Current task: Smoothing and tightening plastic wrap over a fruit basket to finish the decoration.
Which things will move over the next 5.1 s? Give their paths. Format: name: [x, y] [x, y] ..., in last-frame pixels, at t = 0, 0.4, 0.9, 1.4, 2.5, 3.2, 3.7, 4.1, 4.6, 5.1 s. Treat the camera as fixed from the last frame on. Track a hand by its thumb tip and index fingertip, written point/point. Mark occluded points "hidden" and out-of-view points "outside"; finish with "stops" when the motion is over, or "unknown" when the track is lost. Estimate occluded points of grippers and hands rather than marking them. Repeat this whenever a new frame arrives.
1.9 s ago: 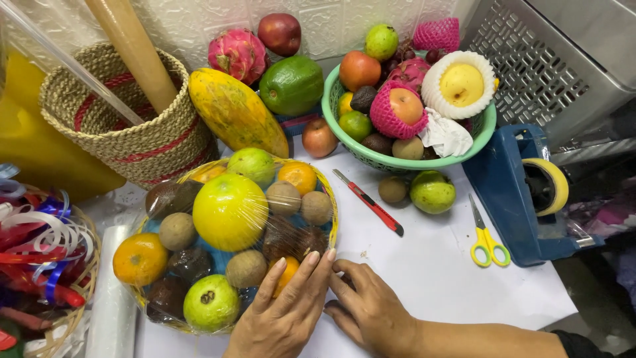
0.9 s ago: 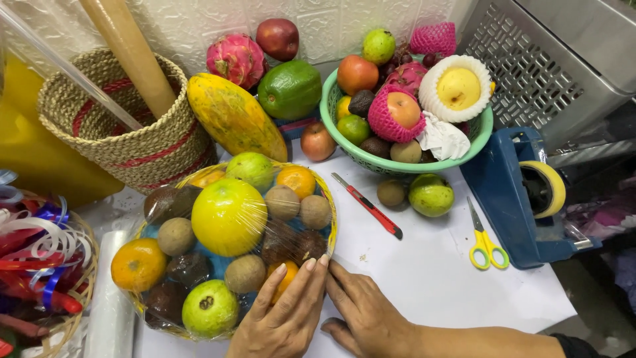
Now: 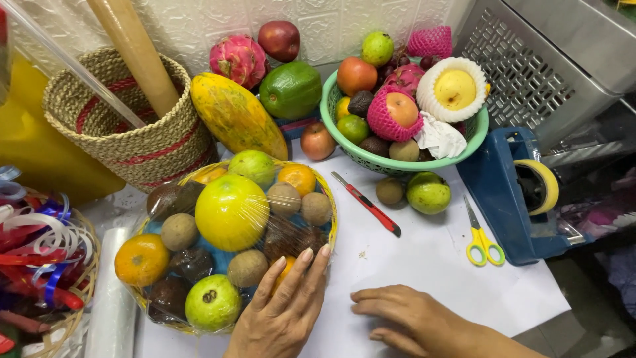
piece of clear tape: hidden hidden hidden [569, 211] [573, 242] [571, 241] [535, 263] [395, 275] [349, 277] [334, 263]
left hand: [315, 301]/[328, 265] [321, 298]/[329, 267] [321, 298]/[324, 275] [327, 286]/[324, 274] [321, 292]/[325, 270] stops
right hand: [372, 337]/[355, 311] [594, 215]/[586, 210] [584, 222]/[578, 218] [585, 213]/[571, 220] [576, 248]/[565, 251] [576, 248]/[566, 254] [548, 268]/[535, 268] [400, 273]/[388, 271] [352, 273]/[363, 215] [338, 263]/[336, 215]

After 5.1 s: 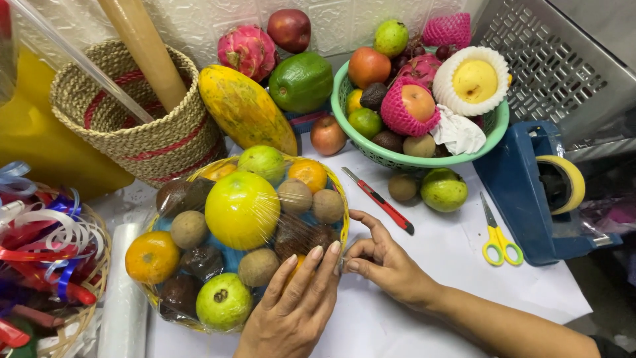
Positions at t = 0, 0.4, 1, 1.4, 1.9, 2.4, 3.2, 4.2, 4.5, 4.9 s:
right hand: [349, 264]/[347, 214] [343, 258]/[343, 210] [340, 254]/[352, 199] [338, 253]/[346, 209] [337, 252]/[337, 232] [335, 255]/[335, 219] [334, 253]/[336, 212] [336, 248]/[336, 209] [340, 260]/[335, 209] [339, 258]/[340, 207]

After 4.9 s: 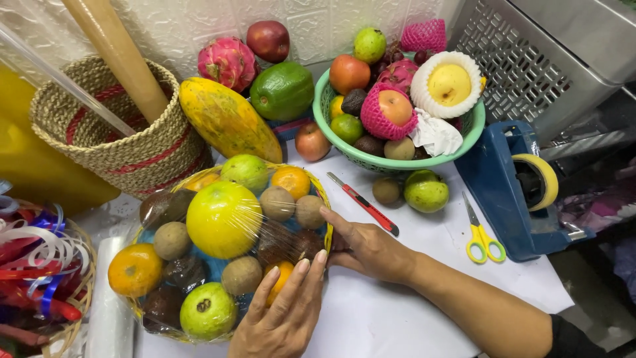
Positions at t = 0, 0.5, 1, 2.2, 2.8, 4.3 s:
left hand: [317, 302]/[326, 267] [316, 306]/[325, 266] [315, 302]/[324, 266] [316, 304]/[325, 266] [317, 304]/[322, 274] [274, 291]/[273, 268]
right hand: [328, 262]/[325, 212] [328, 273]/[325, 279] [323, 271]/[330, 278] [325, 266]/[327, 275] [329, 274]/[333, 284] [323, 266]/[335, 255]

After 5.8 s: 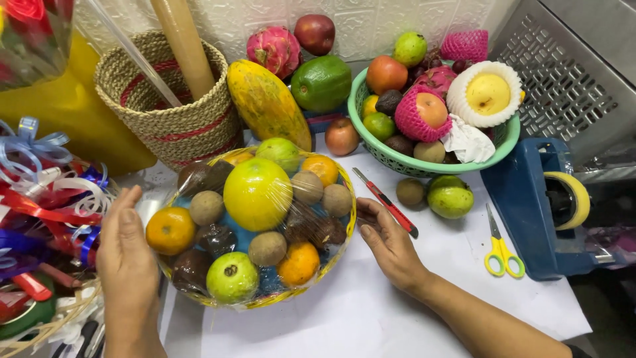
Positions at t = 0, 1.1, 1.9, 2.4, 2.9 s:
left hand: [125, 213]/[136, 191] [112, 236]/[153, 219] [106, 283]/[138, 247] [116, 337]/[140, 290] [179, 310]/[169, 284]
right hand: [363, 227]/[356, 201] [374, 193]/[321, 175] [371, 190]/[336, 170] [373, 190]/[338, 167] [372, 199]/[340, 168]

